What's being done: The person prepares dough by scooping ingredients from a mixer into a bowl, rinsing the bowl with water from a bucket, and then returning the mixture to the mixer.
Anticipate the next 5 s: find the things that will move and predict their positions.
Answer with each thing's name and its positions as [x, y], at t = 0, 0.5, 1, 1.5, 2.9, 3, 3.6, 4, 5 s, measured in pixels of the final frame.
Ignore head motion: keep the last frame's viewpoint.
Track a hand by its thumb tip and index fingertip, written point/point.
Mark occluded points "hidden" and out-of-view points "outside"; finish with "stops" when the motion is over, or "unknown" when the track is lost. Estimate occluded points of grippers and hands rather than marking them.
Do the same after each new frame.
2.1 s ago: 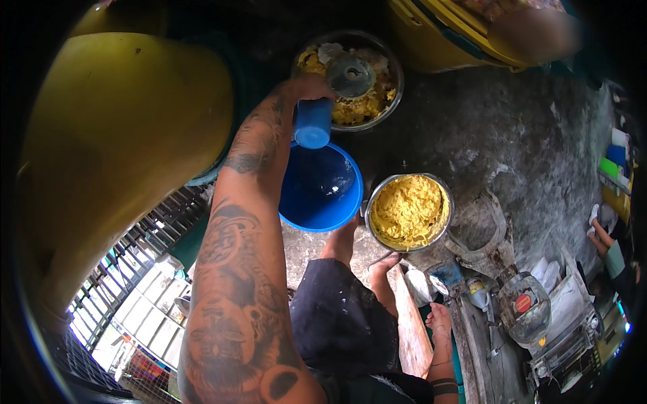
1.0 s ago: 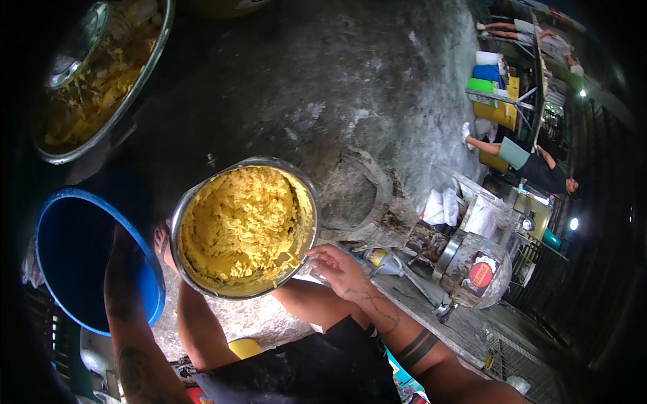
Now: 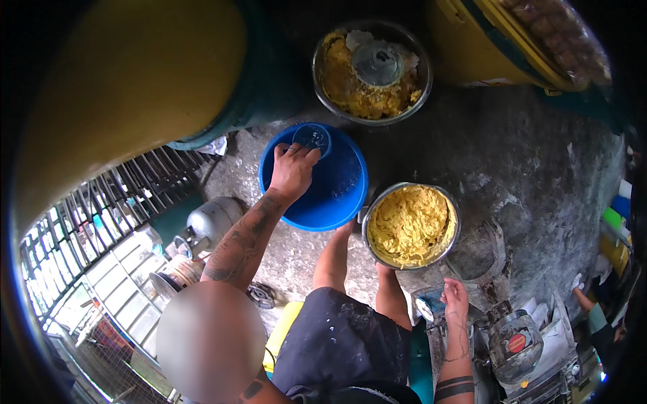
small blue plastic cup: [312, 140] [330, 128] [323, 121] hidden [329, 136] [340, 125] [327, 131] [305, 155] hidden
left hand: [309, 161]/[314, 158] [338, 116]/[340, 101] [349, 110]/[349, 102] [325, 176]/[324, 172] [319, 156]/[328, 155] [327, 148]/[337, 149] [346, 122]/[350, 116] [328, 137]/[331, 132] [341, 176]/[339, 174]
right hand: [446, 285]/[445, 281] [441, 288]/[440, 286] [437, 287]/[435, 286] [446, 285]/[445, 283] [433, 299]/[431, 299] [430, 299]/[428, 299] [421, 307]/[419, 308] [433, 301]/[432, 301] [440, 328]/[437, 328]

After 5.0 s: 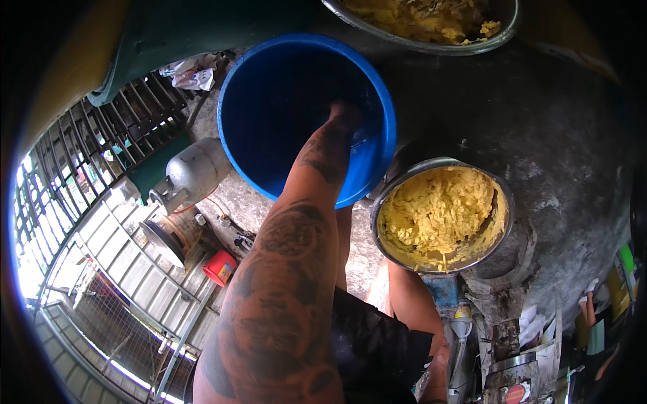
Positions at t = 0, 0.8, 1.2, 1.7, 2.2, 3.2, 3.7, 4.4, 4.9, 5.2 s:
small blue plastic cup: hidden [311, 77] [309, 30] [299, 12] [288, 35] [453, 248] [394, 357] hidden hidden hidden
blue plastic bucket: [306, 121] [306, 121] [306, 121] [306, 121] [306, 121] [324, 98] [307, 95] [238, 274] [226, 291] [239, 308]
left hand: [353, 123]/[350, 120] [305, 107]/[313, 100] [306, 28]/[297, 18] outside [296, 64]/[289, 38] [278, 151]/[281, 144] [253, 128]/[258, 115] [172, 310]/[165, 306] [165, 327]/[155, 322] [168, 350]/[159, 346]
right hand: [442, 336]/[438, 335] [452, 337]/[449, 337] [440, 331]/[438, 330] [424, 334]/[420, 331] [424, 319]/[423, 316] [439, 275]/[449, 279] [384, 356]/[387, 360] [228, 239]/[238, 230] [274, 234]/[284, 221] [272, 235]/[279, 219]

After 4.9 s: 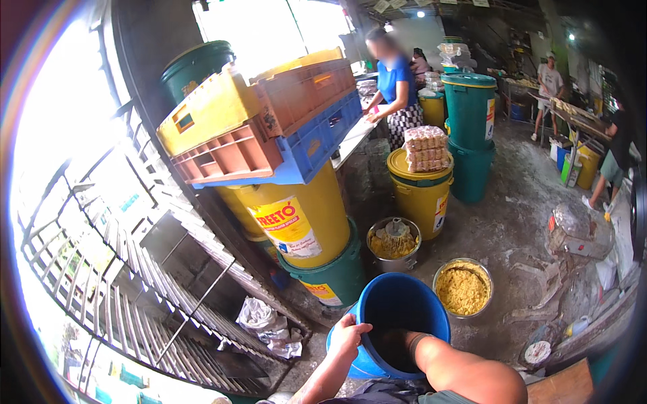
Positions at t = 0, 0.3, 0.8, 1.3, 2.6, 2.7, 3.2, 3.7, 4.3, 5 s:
small blue plastic cup: hidden hidden hidden [462, 271] [481, 300] [492, 284] hidden hidden hidden [465, 294]
blue plastic bucket: [396, 326] [408, 315] [436, 295] [425, 314] [408, 327] [414, 326] [433, 309] [452, 297] [442, 301] [409, 328]
left hand: [369, 325]/[362, 323] [380, 312]/[374, 307] [404, 283]/[400, 285] [399, 308]/[401, 312] [386, 330]/[384, 332] [391, 329]/[390, 330] [415, 304]/[412, 308] [434, 293]/[434, 295] [421, 297]/[423, 302] [388, 331]/[391, 335]
right hand: [403, 330]/[403, 326] [403, 320]/[402, 315] [417, 297]/[411, 295] [471, 283]/[470, 283] [473, 294]/[472, 293] [471, 289]/[471, 290] [413, 328]/[414, 331] [427, 339]/[424, 338] [430, 306]/[423, 303] [466, 299]/[465, 298]

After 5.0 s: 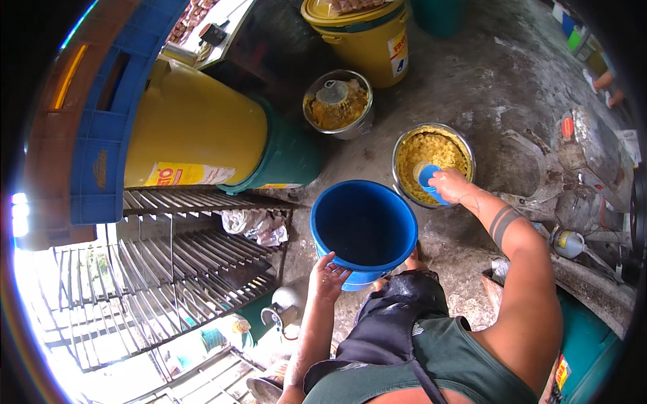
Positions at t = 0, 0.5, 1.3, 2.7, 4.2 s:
small blue plastic cup: [434, 183] [457, 194] hidden [408, 177] [383, 195]
blue plastic bucket: [363, 228] [349, 233] [384, 218] [381, 212] [370, 215]
left hand: [328, 255]/[334, 254] [317, 267]/[323, 266] [346, 247]/[344, 245] [341, 239]/[341, 237] [339, 243]/[334, 242]
right hand: [435, 190]/[434, 189] [442, 185]/[438, 181] [386, 229]/[389, 223] [418, 198]/[420, 194] [388, 210]/[390, 205]

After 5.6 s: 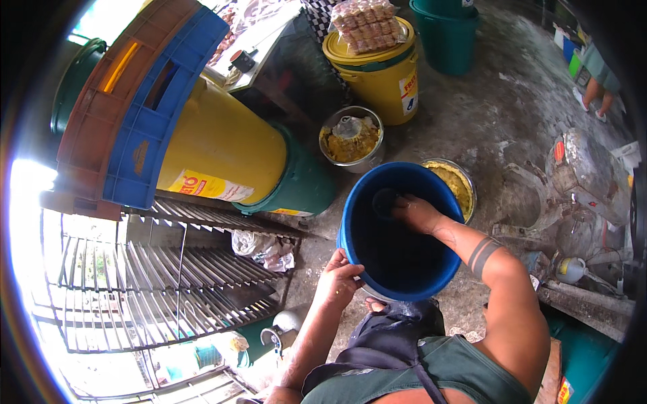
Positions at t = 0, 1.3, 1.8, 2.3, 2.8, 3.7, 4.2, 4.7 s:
small blue plastic cup: [386, 203] [469, 235] [386, 214] [345, 218] stops
blue plastic bucket: [401, 231] [337, 259] [353, 235] [335, 221] stops
steel bowl of yellow batter: [450, 188] [450, 188] [450, 188] [450, 188] [450, 188] [436, 203] [433, 211] [441, 160]
left hand: [360, 268]/[353, 257] [313, 278]/[313, 278] [327, 255]/[325, 252] [312, 244]/[305, 241] [391, 241]/[388, 225] [401, 210]/[397, 216] [407, 244]/[399, 246] [409, 183]/[404, 186]
right hand: [405, 217]/[396, 212] [456, 227]/[454, 222] [380, 225]/[381, 225] [428, 245]/[432, 244] [488, 248]/[494, 239] [459, 210]/[474, 196] [464, 196]/[466, 190] [471, 153]/[472, 152]

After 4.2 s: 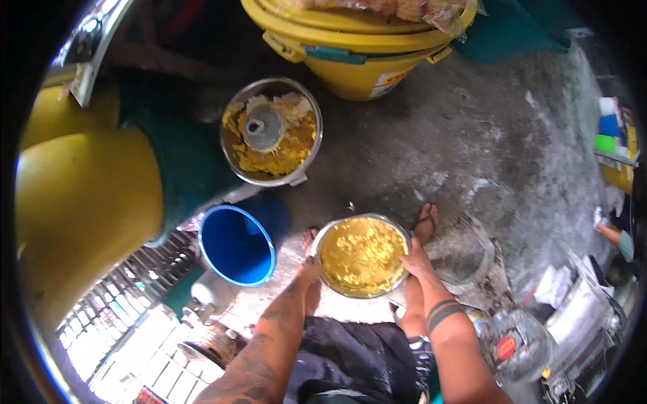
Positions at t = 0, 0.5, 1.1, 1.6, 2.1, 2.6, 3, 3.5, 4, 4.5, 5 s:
steel bowl of yellow batter: [361, 256] [392, 214] [454, 128] [460, 130] [460, 130] [460, 130] [460, 130] [460, 130] [460, 130] hidden hidden
steel mixing bowl with whisk and butter: [271, 132] [271, 132] [271, 132] [271, 132] [297, 145] [364, 236] [374, 258] [388, 254] [397, 238] [448, 243] [467, 238]
left hand: [324, 270]/[317, 262] [340, 225]/[335, 219] [407, 123]/[399, 123] [342, 230]/[338, 228] [264, 247]/[265, 247] [284, 268]/[284, 269] [334, 266]/[327, 261] [363, 218]/[363, 209] [410, 201]/[412, 190] [460, 212]/[468, 201] [483, 214]/[493, 206]
right hand: [403, 256]/[410, 242] [439, 211]/[442, 206] [499, 128]/[496, 124] [352, 175]/[357, 169] [335, 174]/[343, 171] [363, 274]/[362, 272] [347, 308]/[346, 305] [400, 273]/[398, 276] [399, 278]/[396, 276] [441, 301]/[437, 298] [454, 313]/[449, 311]

